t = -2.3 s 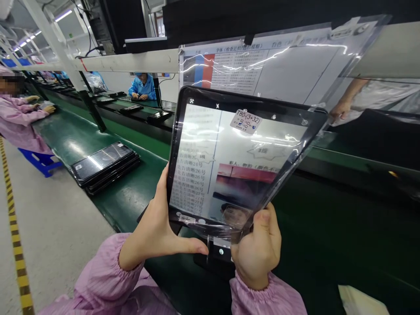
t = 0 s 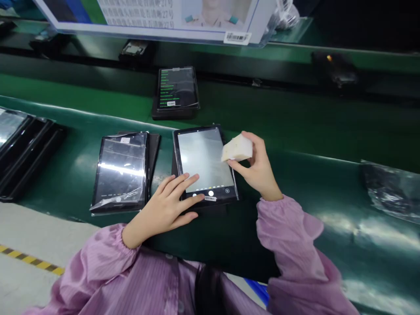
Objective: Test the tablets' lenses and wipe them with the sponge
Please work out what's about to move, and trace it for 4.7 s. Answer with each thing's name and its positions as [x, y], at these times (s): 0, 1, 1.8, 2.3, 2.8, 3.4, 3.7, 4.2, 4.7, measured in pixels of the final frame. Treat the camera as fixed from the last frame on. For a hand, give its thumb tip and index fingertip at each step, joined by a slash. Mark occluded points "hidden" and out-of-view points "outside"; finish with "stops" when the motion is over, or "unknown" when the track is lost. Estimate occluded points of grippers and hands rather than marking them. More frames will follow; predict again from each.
black tablet in plastic film: [121, 172] [127, 167] [126, 161] [125, 172] stops
pale yellow sponge: [237, 149] [131, 151] [126, 151] [194, 144] [281, 172] stops
left hand: [195, 210]/[202, 195] [113, 188]/[90, 166] [119, 189]/[92, 163] [97, 177]/[80, 160] [143, 146]/[152, 142] [152, 147]/[156, 147] [109, 154]/[121, 155] [108, 177]/[123, 166] [114, 176]/[129, 169]
right hand: [230, 160]/[242, 133] [170, 167]/[175, 140] [147, 162]/[141, 145] [185, 155]/[210, 135] [248, 162]/[265, 144] [216, 142]/[221, 128] [217, 139]/[218, 129] [206, 154]/[216, 124] [218, 155]/[221, 123]

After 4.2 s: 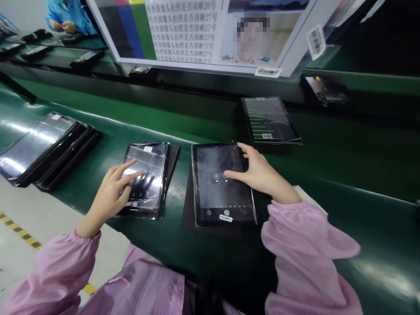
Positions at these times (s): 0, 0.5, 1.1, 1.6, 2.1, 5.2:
black tablet in plastic film: [144, 179] [144, 179] [144, 180] [148, 159] [174, 111] [284, 124]
black tablet in plastic film: [222, 184] [222, 184] [222, 184] [219, 153] [225, 119] [367, 142]
black tablet with barcode sticker: [36, 144] [36, 144] [36, 144] [36, 144] [36, 144] [122, 183]
left hand: [130, 183]/[144, 174] [134, 182]/[148, 177] [130, 211]/[120, 185] [138, 188]/[117, 160] [167, 129]/[152, 114] [115, 165]/[120, 167]
right hand: [224, 172]/[236, 144] [236, 175]/[241, 143] [250, 223]/[281, 193] [215, 190]/[248, 161] [227, 143]/[249, 128] unknown

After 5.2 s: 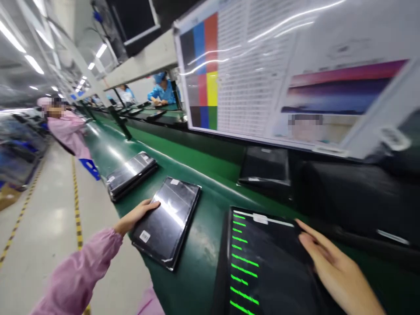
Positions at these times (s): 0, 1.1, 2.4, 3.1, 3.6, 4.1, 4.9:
pale yellow sponge: hidden hidden hidden hidden hidden outside [348, 312]
black tablet with barcode sticker: hidden [266, 285] [271, 286] [271, 294] [267, 295] [269, 285] [269, 285]
black tablet with barcode sticker: [167, 220] [180, 223] [176, 224] stops
left hand: [160, 198]/[161, 200] [205, 199]/[208, 185] [223, 255]/[217, 226] [226, 258]/[219, 227] [225, 263]/[218, 229] outside outside

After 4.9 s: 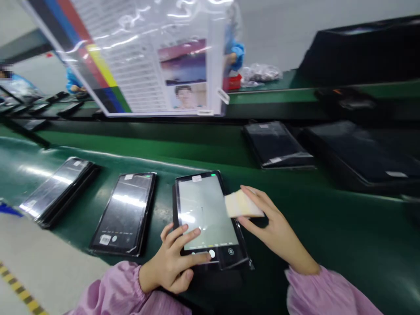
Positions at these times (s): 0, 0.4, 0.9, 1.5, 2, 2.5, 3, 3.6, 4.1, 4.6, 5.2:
pale yellow sponge: [243, 205] [240, 200] [146, 195] [141, 195] [148, 198] [227, 200] [228, 206] [236, 209] [275, 208] [275, 216] [275, 216]
left hand: [191, 267]/[208, 259] [98, 214]/[100, 202] [109, 228]/[100, 204] [108, 225]/[96, 204] [93, 223]/[96, 209] [145, 244]/[148, 228] [200, 266]/[209, 254] [181, 272]/[194, 236] unknown
right hand: [240, 215]/[239, 188] [237, 206]/[228, 183] [138, 201]/[135, 180] [131, 200]/[129, 181] [142, 207]/[138, 182] [223, 207]/[225, 183] [230, 215]/[229, 190] [240, 218]/[239, 192] [277, 209]/[293, 200] [220, 182]/[223, 169] [207, 185]/[215, 171]

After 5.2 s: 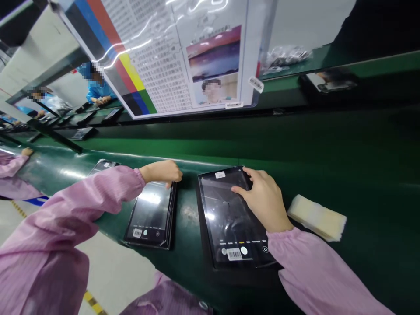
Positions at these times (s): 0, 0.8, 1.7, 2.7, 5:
black tablet with barcode sticker: [235, 217] [235, 217] [235, 217] [235, 217] [222, 140]
black tablet with barcode sticker: [152, 213] [152, 213] [152, 213] [152, 213] [185, 143]
left hand: [174, 182]/[171, 182] [138, 197]/[144, 199] [177, 185]/[170, 185] [135, 202]/[148, 199] [174, 160]/[164, 146]
right hand: [233, 183]/[241, 168] [218, 195]/[237, 169] [240, 198]/[246, 176] [242, 199]/[245, 176] [221, 164]/[233, 144]

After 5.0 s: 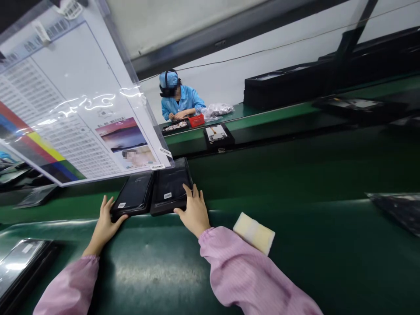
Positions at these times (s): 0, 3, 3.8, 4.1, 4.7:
black tablet with barcode sticker: [171, 184] [227, 170] stops
black tablet with barcode sticker: [133, 193] [179, 183] stops
black tablet with barcode sticker: [16, 267] [170, 249] [179, 255] [180, 257] [184, 272]
right hand: [176, 209]/[183, 185] [194, 222]/[194, 205] [199, 229]/[196, 220] [197, 234]/[196, 218] [192, 234]/[194, 214]

